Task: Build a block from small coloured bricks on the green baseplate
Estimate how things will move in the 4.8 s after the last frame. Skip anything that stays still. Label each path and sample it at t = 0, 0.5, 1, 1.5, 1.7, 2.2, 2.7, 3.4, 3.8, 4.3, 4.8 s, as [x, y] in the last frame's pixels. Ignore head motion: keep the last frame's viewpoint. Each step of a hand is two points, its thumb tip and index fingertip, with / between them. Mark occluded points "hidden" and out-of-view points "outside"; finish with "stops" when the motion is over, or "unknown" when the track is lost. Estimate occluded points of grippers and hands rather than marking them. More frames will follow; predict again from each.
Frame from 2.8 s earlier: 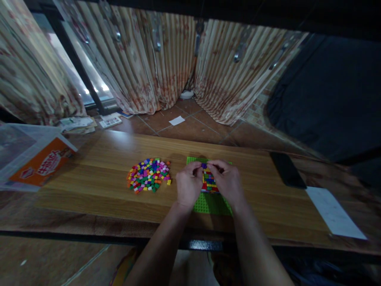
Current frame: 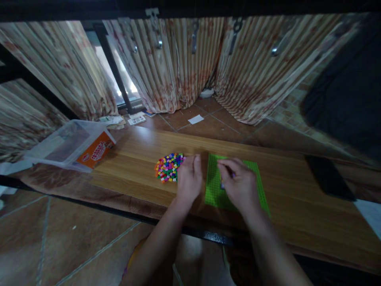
left hand: [199, 158]/[204, 160] [167, 150]/[172, 154] [177, 154]/[178, 155] [195, 161]/[196, 161] [206, 167]/[210, 168] [229, 176]/[225, 163] [231, 177]/[226, 163] [231, 178]/[225, 163] [231, 179]/[225, 163] [222, 171]/[219, 162] [166, 149]/[166, 149]
right hand: [221, 164]/[215, 164] [189, 175]/[192, 173] [190, 170]/[188, 170] [233, 159]/[231, 157] [242, 161]/[238, 160] [233, 161]/[228, 161] [234, 160]/[229, 155] [232, 160]/[227, 163] [231, 160]/[226, 164] [247, 152]/[239, 152] [190, 174]/[184, 173]

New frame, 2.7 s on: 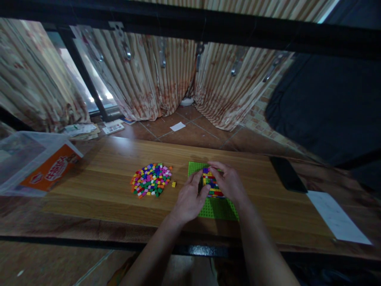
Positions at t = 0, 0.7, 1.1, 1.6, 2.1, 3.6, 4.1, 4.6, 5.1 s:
left hand: [209, 185]/[205, 171] [209, 186]/[204, 171] [209, 187]/[204, 171] [200, 181]/[198, 171] [140, 163]/[142, 163] [154, 165]/[153, 165] [163, 166]/[163, 165] stops
right hand: [212, 168]/[207, 163] [209, 168]/[206, 171] [209, 168]/[205, 172] [221, 161]/[214, 161] [170, 186]/[164, 186] [208, 170]/[208, 171] [211, 172]/[208, 174] [210, 172]/[209, 172] [212, 166]/[211, 168]

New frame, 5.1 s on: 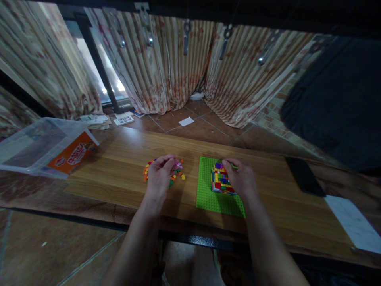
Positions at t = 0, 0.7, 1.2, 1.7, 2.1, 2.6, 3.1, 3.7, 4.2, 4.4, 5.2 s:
left hand: [177, 159]/[175, 157] [176, 159]/[176, 158] [177, 159]/[176, 158] [159, 156]/[157, 155] [154, 157]/[152, 155] stops
right hand: [225, 161]/[223, 163] [222, 163]/[220, 168] [225, 161]/[221, 168] [205, 168]/[198, 168] [177, 177]/[172, 176] [185, 173]/[179, 173] [178, 175]/[174, 175] [173, 180]/[167, 180] [181, 174]/[176, 176] [177, 174]/[171, 172] [179, 176]/[167, 171]

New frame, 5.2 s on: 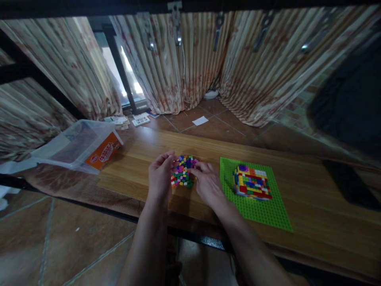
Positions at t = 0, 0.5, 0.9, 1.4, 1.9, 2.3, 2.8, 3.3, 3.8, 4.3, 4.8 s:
small pink brick: hidden hidden hidden hidden [247, 155] [250, 166] [247, 166] stops
left hand: [178, 156]/[175, 154] [178, 156]/[175, 154] [178, 156]/[175, 154] [179, 156]/[175, 154] [185, 156]/[182, 156] [195, 157]/[191, 156] [195, 157]/[191, 156] [196, 158]/[192, 156] [194, 158]/[190, 156] [185, 156]/[182, 154] [182, 156]/[179, 155]
right hand: [199, 176]/[187, 170] [195, 174]/[188, 174] [189, 175]/[185, 174] [191, 175]/[188, 177] [250, 156]/[246, 157] [253, 165]/[249, 166] [249, 166]/[246, 167] [248, 166]/[245, 167] [256, 164]/[254, 162] [216, 173]/[211, 173] [206, 177]/[200, 176]

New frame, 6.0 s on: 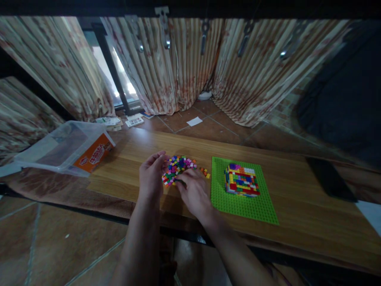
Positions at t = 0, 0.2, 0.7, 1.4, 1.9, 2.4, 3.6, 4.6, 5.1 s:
left hand: [170, 156]/[166, 154] [168, 156]/[166, 155] [168, 156]/[166, 155] [170, 156]/[167, 155] [170, 156]/[168, 155] [171, 156]/[168, 155] [190, 158]/[185, 158] [190, 158]/[186, 158] [184, 158]/[181, 158]
right hand: [179, 181]/[174, 181] [180, 184]/[174, 184] [203, 173]/[194, 173] [198, 169]/[194, 169] [194, 172]/[190, 172] [193, 171]/[190, 171] [241, 168]/[239, 170] [241, 167]/[238, 170] [225, 164]/[221, 165]

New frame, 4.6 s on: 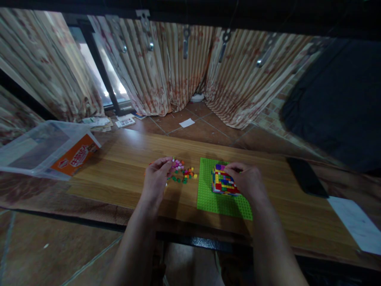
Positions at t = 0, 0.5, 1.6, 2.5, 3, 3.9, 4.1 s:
yellow brick: [195, 176] [195, 176] [203, 166] [227, 167] stops
left hand: [176, 160]/[173, 160] [170, 159]/[168, 159] [172, 160]/[169, 159] [179, 161]/[176, 161] [178, 163]/[177, 161] [181, 163]/[181, 163] [181, 165]/[181, 163]
right hand: [226, 168]/[224, 171] [210, 166]/[206, 167] [206, 165]/[204, 162] [228, 169]/[226, 170] [232, 164]/[227, 165] [224, 165]/[223, 166] [224, 165]/[223, 167]

